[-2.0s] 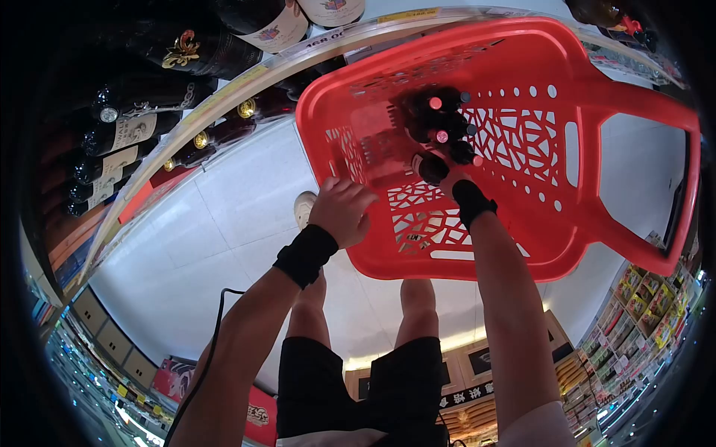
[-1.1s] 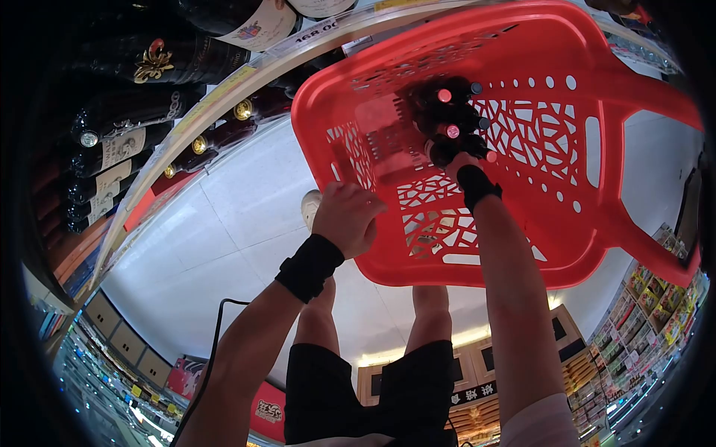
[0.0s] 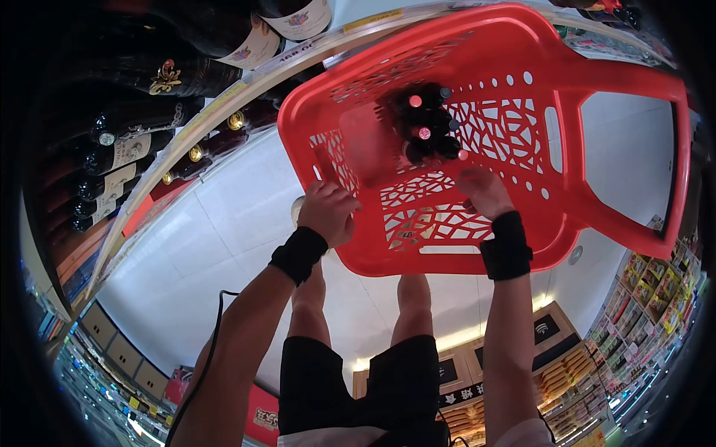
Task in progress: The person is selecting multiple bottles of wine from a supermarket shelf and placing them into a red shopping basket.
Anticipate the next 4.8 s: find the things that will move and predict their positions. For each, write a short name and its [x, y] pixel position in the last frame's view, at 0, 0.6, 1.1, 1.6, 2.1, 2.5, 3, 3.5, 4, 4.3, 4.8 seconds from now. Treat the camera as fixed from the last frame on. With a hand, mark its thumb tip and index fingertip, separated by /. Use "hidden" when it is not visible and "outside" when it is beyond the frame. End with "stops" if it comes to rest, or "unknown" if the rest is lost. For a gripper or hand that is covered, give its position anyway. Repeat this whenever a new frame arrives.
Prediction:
red shopping basket: [427, 148] [430, 145] [419, 155] [383, 179] [373, 186] [363, 187] stops
red-capped wine bottle with white crest label: [293, 13] [293, 13] [293, 13] [293, 13] [293, 13] [293, 13] [293, 13] [293, 13] outside outside outside
left hand: [346, 217]/[353, 210] [342, 217]/[346, 212] [325, 231]/[327, 223] [297, 264]/[298, 255] [290, 268]/[291, 259] [283, 259]/[284, 253] [255, 229]/[254, 220] [251, 231]/[246, 219] [256, 228]/[253, 213] [253, 234]/[250, 222] [261, 244]/[257, 230]
right hand: [455, 182]/[460, 178] [424, 265]/[433, 250] [405, 272]/[413, 257] [372, 293]/[381, 283] [361, 301]/[372, 289] [352, 284]/[365, 275] [320, 157]/[334, 156] outside outside outside outside

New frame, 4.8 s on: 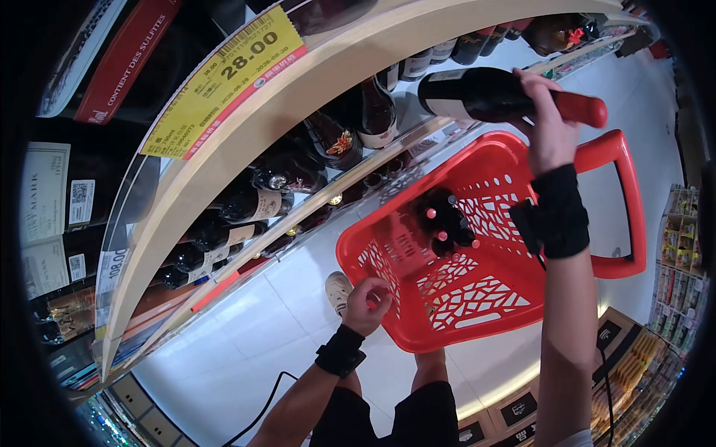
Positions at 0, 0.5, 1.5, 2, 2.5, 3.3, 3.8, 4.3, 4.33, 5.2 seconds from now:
red-capped wine bottle with white crest label: [492, 95] [489, 253] [453, 288] [459, 285] [465, 295] [449, 308] [424, 269] [413, 242] [413, 242] [406, 215]
left hand: [390, 298]/[386, 286] [433, 294]/[417, 232] [424, 353]/[439, 314] [429, 351]/[445, 309] [432, 351]/[442, 301] [406, 312]/[427, 275] [389, 295]/[390, 285] [390, 293]/[391, 287] stops
right hand: [528, 79]/[523, 73] [532, 241]/[525, 238] [498, 236]/[479, 237] [504, 236]/[488, 236] [524, 245]/[516, 246] [488, 334]/[495, 330] [439, 289]/[447, 288] [417, 253]/[425, 252] [416, 252]/[424, 251] [397, 224]/[410, 224]

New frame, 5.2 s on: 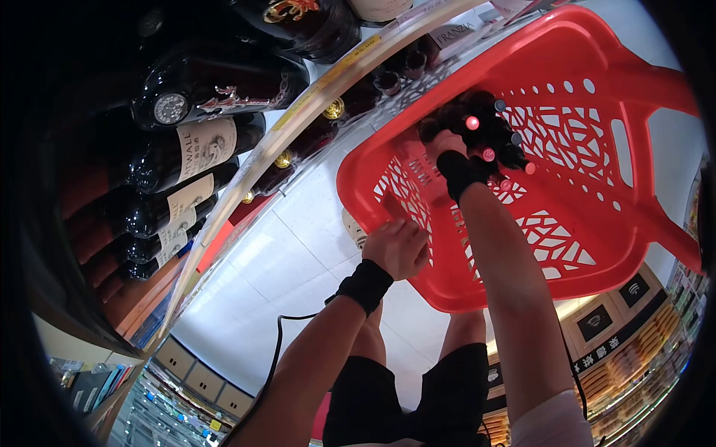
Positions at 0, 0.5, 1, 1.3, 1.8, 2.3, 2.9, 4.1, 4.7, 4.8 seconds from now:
red shopping basket: [498, 168] [498, 165] [499, 162] [505, 163] [510, 169] [508, 180] stops
red-capped wine bottle with white crest label: outside outside outside outside outside outside outside [625, 71] outside hidden
left hand: [424, 244]/[420, 237] [422, 245]/[420, 239] [416, 242]/[410, 243] [418, 245]/[414, 243] [421, 248]/[418, 241] [403, 246]/[401, 227] [400, 287]/[392, 268] [408, 299]/[400, 275] outside outside
right hand: [421, 144]/[438, 142] [434, 152]/[449, 138] [449, 190]/[447, 189] [455, 192]/[453, 190] [472, 205]/[468, 202] [489, 133]/[483, 113] outside unknown

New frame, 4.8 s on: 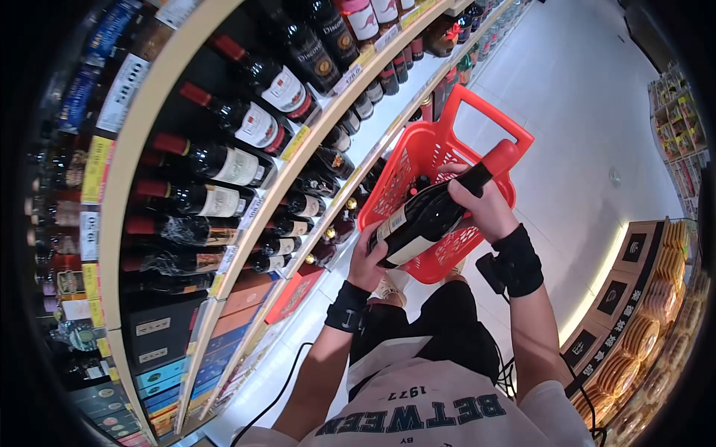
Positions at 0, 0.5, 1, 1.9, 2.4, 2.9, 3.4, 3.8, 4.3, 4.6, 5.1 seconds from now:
red-capped wine bottle with white crest label: [431, 215] [408, 216] [417, 222] [423, 189] [405, 184] [405, 186] [426, 197] [442, 210] [439, 237] [438, 237] [444, 229]
left hand: [382, 242]/[384, 221] [391, 295]/[339, 268] [400, 319]/[335, 304] [401, 283]/[378, 253] [353, 262]/[429, 243] [356, 267]/[427, 240] [448, 288]/[393, 246] [448, 289]/[403, 236] [408, 278]/[386, 234] [407, 278]/[382, 233] [380, 286]/[394, 230]
right hand: [448, 182]/[443, 176] [423, 172]/[406, 177] [426, 167]/[415, 166] [482, 91]/[444, 96] [439, 75]/[411, 76] [433, 82]/[411, 87] [448, 114]/[447, 123] [472, 139]/[465, 145] [470, 194]/[477, 195] [480, 164]/[478, 188] [486, 122]/[476, 139]

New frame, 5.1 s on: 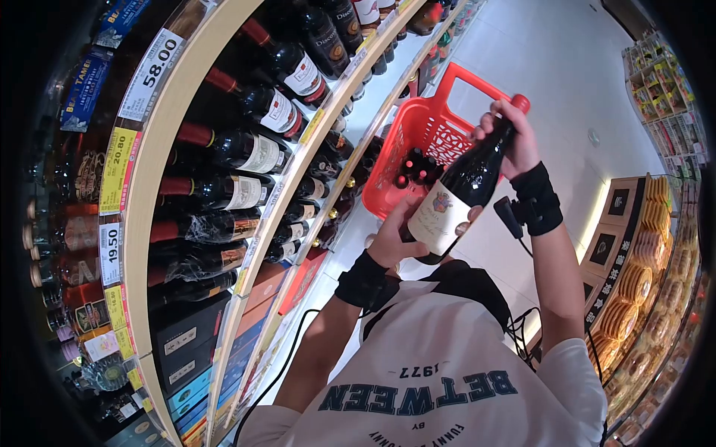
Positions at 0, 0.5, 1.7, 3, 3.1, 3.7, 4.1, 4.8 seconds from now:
red-capped wine bottle with white crest label: [463, 192] [447, 188] [438, 235] [435, 219] [432, 218] [426, 208] [425, 204] [422, 199]
left hand: [427, 249]/[422, 198] [442, 252]/[414, 204] [409, 242]/[413, 217] [400, 211]/[398, 206] stops
right hand: [504, 99]/[495, 113] [472, 118]/[462, 125] [468, 238]/[478, 230] [440, 218]/[449, 225] [438, 216]/[447, 223] [429, 208]/[433, 216] [427, 213]/[431, 214] [419, 197]/[420, 199]

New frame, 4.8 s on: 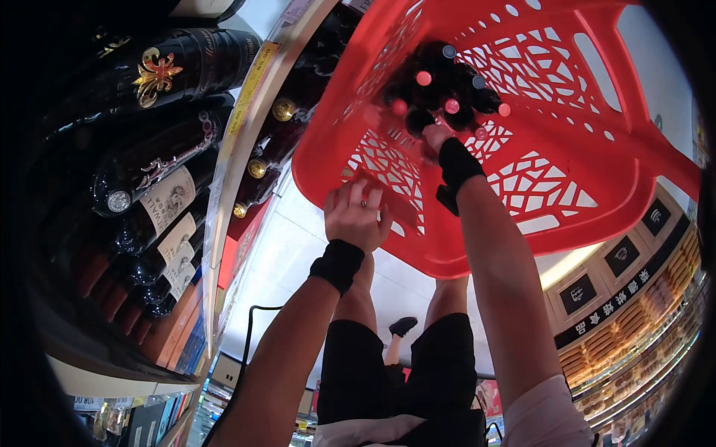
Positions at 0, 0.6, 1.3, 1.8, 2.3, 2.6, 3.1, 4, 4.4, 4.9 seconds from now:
red shopping basket: [465, 129] [475, 132] [480, 130] [493, 143] [481, 149] [460, 163] [434, 176] [423, 215] [404, 238] [404, 238]
black wine bottle with gold fleur-de-lis: [157, 75] [157, 75] [157, 75] [157, 75] [157, 75] [157, 75] [157, 75] [157, 75] [157, 75] [201, 94]
left hand: [382, 206]/[377, 191] [380, 207]/[376, 191] [378, 207]/[372, 195] [378, 209]/[370, 196] [371, 219]/[364, 205] [372, 230]/[365, 214] [361, 241]/[358, 236] [360, 255]/[355, 252] [329, 288]/[322, 288] [319, 308]/[304, 306]
right hand: [420, 132]/[420, 135] [431, 127]/[423, 132] [468, 193]/[455, 189] [456, 273]/[457, 261] [448, 276]/[448, 274] [448, 280]/[449, 278] [438, 286]/[441, 284] [375, 237]/[373, 227] [240, 136]/[216, 79] [116, 119]/[122, 58]

